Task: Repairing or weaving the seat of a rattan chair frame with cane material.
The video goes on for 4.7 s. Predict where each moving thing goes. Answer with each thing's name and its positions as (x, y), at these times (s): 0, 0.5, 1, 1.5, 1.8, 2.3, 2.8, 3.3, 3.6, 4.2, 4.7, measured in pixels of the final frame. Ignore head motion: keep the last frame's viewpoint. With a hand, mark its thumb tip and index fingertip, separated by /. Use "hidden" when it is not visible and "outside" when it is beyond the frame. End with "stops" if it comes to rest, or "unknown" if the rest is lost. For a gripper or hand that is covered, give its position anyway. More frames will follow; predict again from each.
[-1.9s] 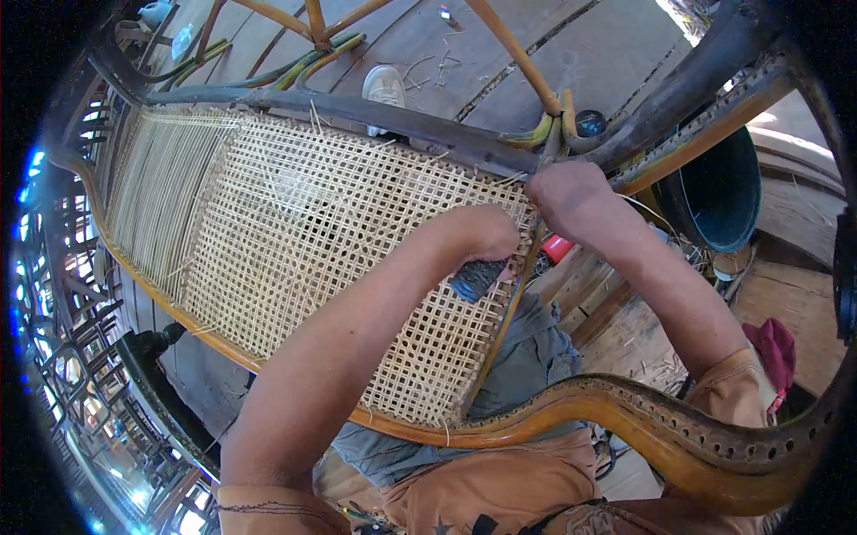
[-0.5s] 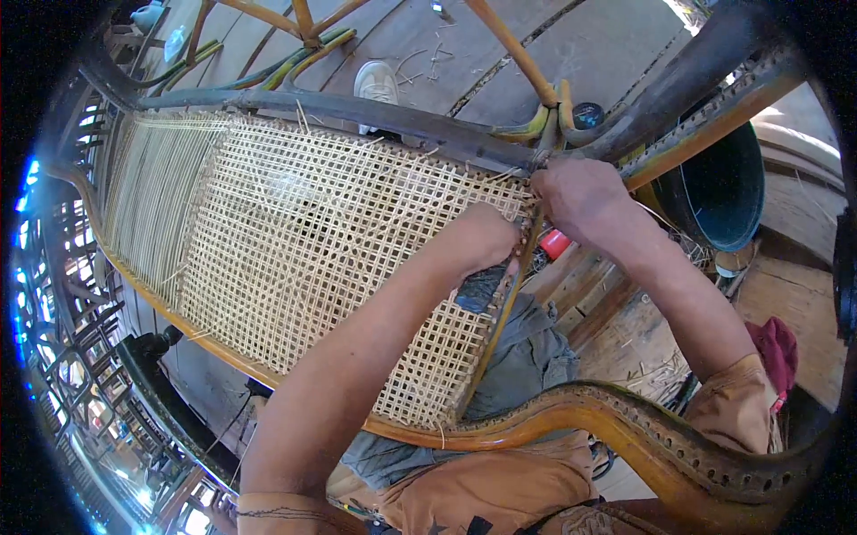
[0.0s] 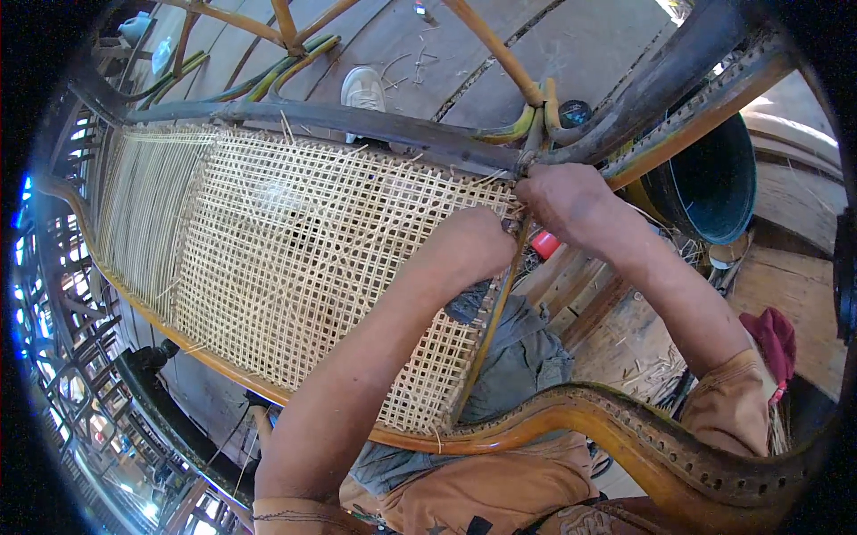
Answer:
small knife with dark wrapped handle: (473, 294) (455, 285) (388, 267) (407, 290) (443, 286) (465, 263) (473, 274) (475, 288) (476, 302) (472, 277) hidden
long thin cane strand: (645, 214) (511, 218) (506, 210) (501, 201) (502, 202) (503, 207) hidden hidden hidden hidden hidden
left hand: (498, 250)/(484, 253) (493, 248)/(483, 258) (419, 247)/(382, 266) (447, 262)/(426, 279) (468, 260)/(469, 272) (483, 254)/(479, 271) (491, 264)/(487, 273) (489, 269)/(480, 258) (489, 261)/(481, 255) (485, 262)/(479, 251) (519, 220)/(501, 222)
right hand: (539, 206)/(535, 203) (532, 204)/(525, 206) (513, 178)/(517, 166) (502, 207)/(505, 194) (516, 197)/(516, 191) (515, 195)/(515, 190) (514, 193)/(517, 191) (515, 196)/(515, 192) (516, 197)/(515, 193) (514, 209)/(509, 201) (533, 195)/(530, 191)

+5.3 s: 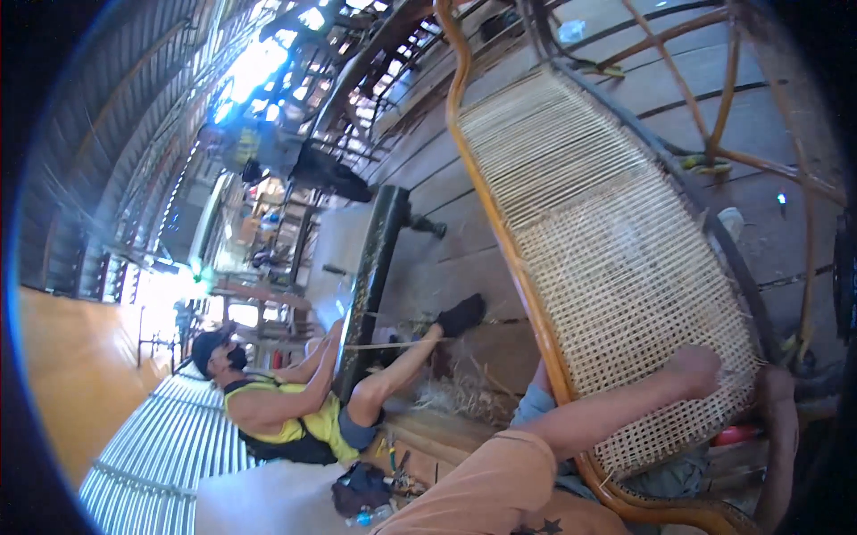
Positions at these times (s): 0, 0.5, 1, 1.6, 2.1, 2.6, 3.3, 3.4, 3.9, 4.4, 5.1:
small knife with dark wrapped handle: hidden hidden (548, 341) (538, 335) (546, 344) hidden hidden hidden (498, 377) (667, 385) (683, 405)
left hand: (705, 380)/(696, 378) (655, 377)/(646, 376) (565, 341)/(557, 348) (555, 335)/(558, 350) (562, 343)/(556, 360) (550, 367)/(550, 378) (545, 380)/(554, 391) (544, 385)/(547, 398) (517, 370)/(526, 377) (676, 392)/(679, 381) (724, 399)/(710, 407)
right hand: (761, 385)/(762, 388) (785, 403)/(785, 394) (755, 513)/(748, 487) unknown

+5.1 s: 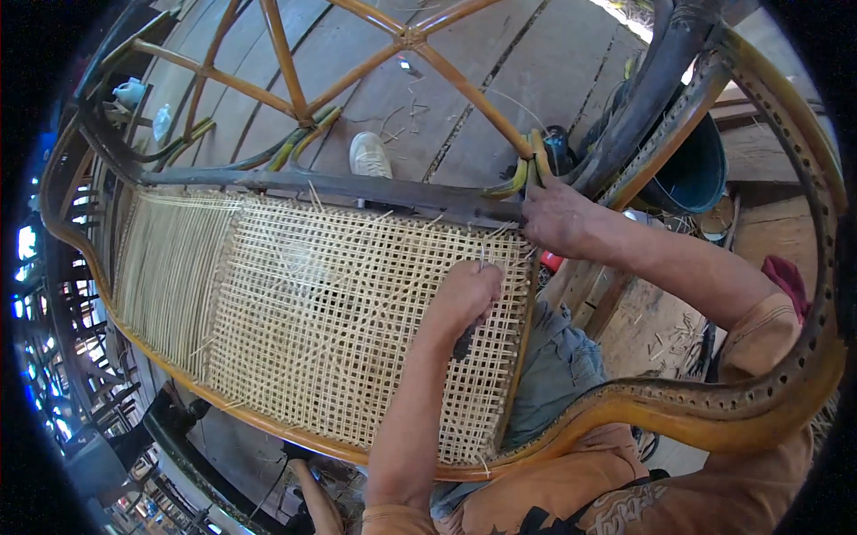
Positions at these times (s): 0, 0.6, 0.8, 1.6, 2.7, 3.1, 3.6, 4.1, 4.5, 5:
small knife with dark wrapped handle: (467, 324) (462, 329) (463, 331) (463, 268) (480, 258) (461, 250) (458, 253) (460, 253) (466, 250) (420, 266)
long thin cane strand: (520, 104) (632, 164) (674, 171) (613, 108) (560, 69) (541, 57) (586, 103) (588, 99) (585, 106) (571, 112)
left hand: (499, 270)/(495, 292) (485, 273)/(489, 293) (487, 272)/(492, 292) (465, 267)/(453, 284) (485, 268)/(480, 269) (469, 250)/(457, 260) (467, 251)/(454, 263) (468, 252)/(455, 262) (470, 254)/(460, 264) (487, 249)/(475, 251)
right hand: (545, 237)/(547, 236) (547, 237)/(549, 235) (548, 236)/(551, 235) (546, 243)/(548, 246) (555, 203)/(554, 201) (544, 212)/(547, 213) (545, 212)/(546, 212) (538, 225)/(539, 226) (549, 214)/(548, 213) (547, 240)/(560, 238)

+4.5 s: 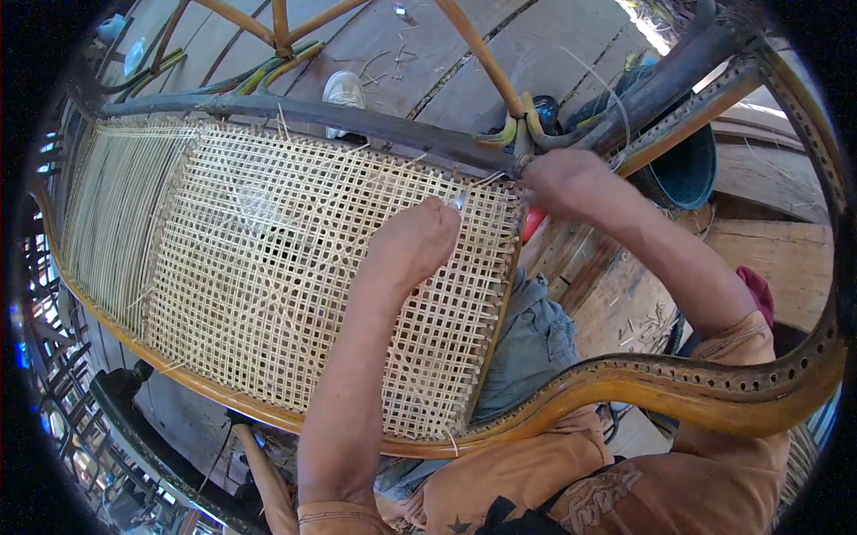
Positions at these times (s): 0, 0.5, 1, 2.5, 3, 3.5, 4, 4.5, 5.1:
small knife with dark wrapped handle: (450, 210) (394, 221) (426, 202) (393, 194) (398, 207) (410, 223) (407, 201) (298, 259) (255, 335)
long thin cane strand: (605, 83) (589, 85) (617, 127) (586, 135) (581, 133) (569, 147) (562, 156) (449, 230) (434, 247)
left hand: (455, 214)/(439, 225) (474, 212)/(458, 213) (492, 206)/(480, 207) (469, 219)/(462, 213) (464, 225)/(464, 221) (472, 234)/(469, 235) (482, 214)/(472, 210) (402, 238)/(366, 250) (353, 275)/(316, 298)
right hand: (545, 185)/(543, 183) (540, 212)/(553, 212) (537, 225)/(541, 229) (520, 222)/(527, 221) (517, 217)/(522, 208) (516, 226)/(522, 218) (515, 221)/(514, 210) (508, 218)/(511, 212) (537, 198)/(540, 200)

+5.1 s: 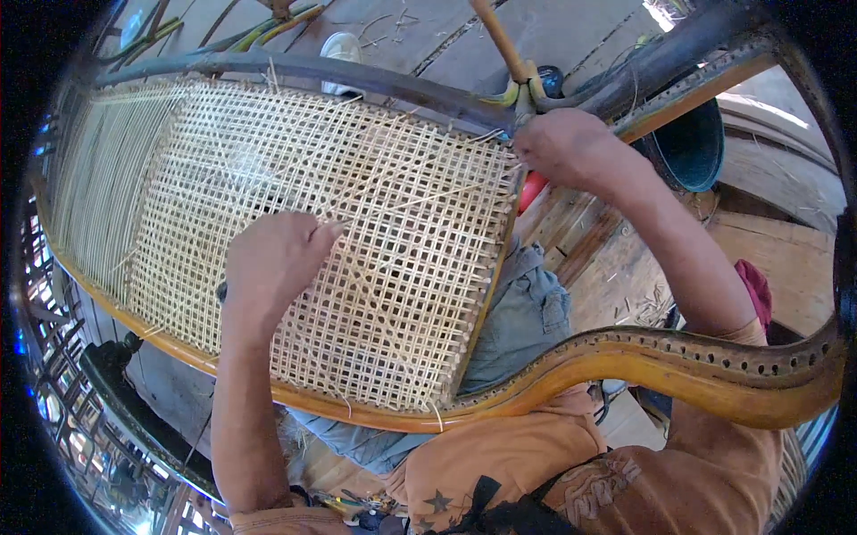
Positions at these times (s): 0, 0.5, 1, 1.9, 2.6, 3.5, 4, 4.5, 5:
small knife with dark wrapped handle: (230, 288) hidden hidden (426, 214) (450, 108) (454, 135) (461, 187) (458, 210) (458, 214)
long thin cane strand: (422, 198) (388, 239) (529, 125) (480, 133) (484, 80) (491, 100) (510, 108) (514, 143) (513, 148)
small glue applicator stick: hidden hidden hidden hidden (631, 193) (630, 183) (646, 190) (559, 169) (541, 162)
left hand: (335, 224)/(296, 249) (241, 339)/(228, 367) (539, 129)/(537, 132) (468, 154)/(465, 163) (484, 100)/(479, 93) (480, 116)/(479, 122) (494, 128)/(495, 134) (506, 153)/(501, 158) (508, 156)/(503, 160)
right hand: (534, 155)/(538, 159) (537, 154)/(543, 158) (564, 128)/(577, 122) (558, 136)/(555, 127) (639, 215)/(644, 203) (637, 187)/(637, 192) (656, 198)/(649, 204) (586, 184)/(578, 183) (561, 175)/(556, 169)

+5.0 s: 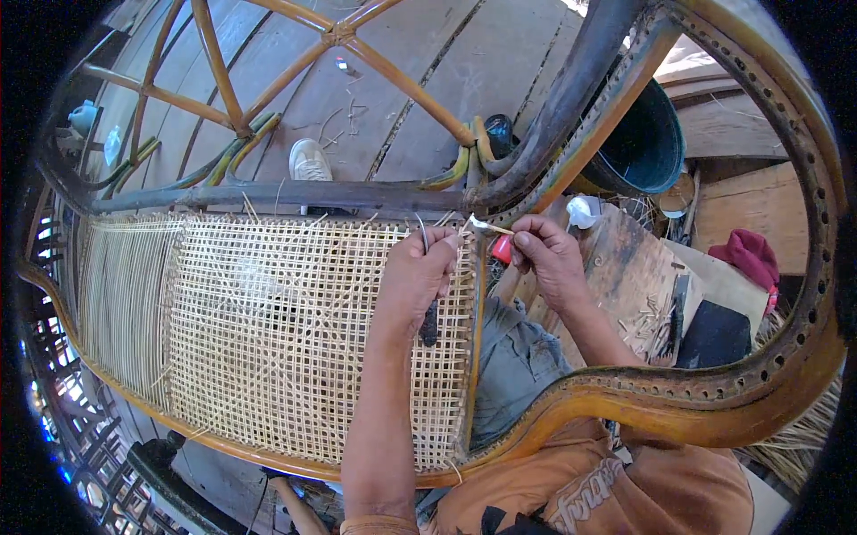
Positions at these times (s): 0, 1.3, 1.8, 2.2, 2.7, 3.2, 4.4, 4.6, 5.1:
small knife with dark wrapped handle: (430, 301) (427, 305) (364, 297) (371, 271) (389, 266) (409, 293) (345, 384) (343, 384) (277, 355)
long thin cane strand: (463, 229) (471, 230) (447, 220) (353, 198) (398, 232) (443, 265) (416, 317) (415, 316) (340, 333)
small glue applicator stick: (495, 229) (552, 237) (598, 213) (602, 210) hidden hidden hidden hidden hidden
left hand: (459, 239)/(459, 241) (461, 245)/(456, 245) (443, 242)/(435, 238) (448, 240)/(447, 238) (474, 217)/(464, 215) (419, 300)/(398, 305) (359, 380)/(345, 398) (357, 382)/(342, 400) (298, 340)/(280, 338)
right hand: (518, 235)/(512, 230) (566, 245)/(561, 241) (604, 218)/(607, 203) (621, 240)/(623, 227) (548, 240)/(545, 228) (486, 229)/(485, 222) (515, 258)/(490, 239) (525, 260)/(488, 242) (378, 299)/(388, 303)

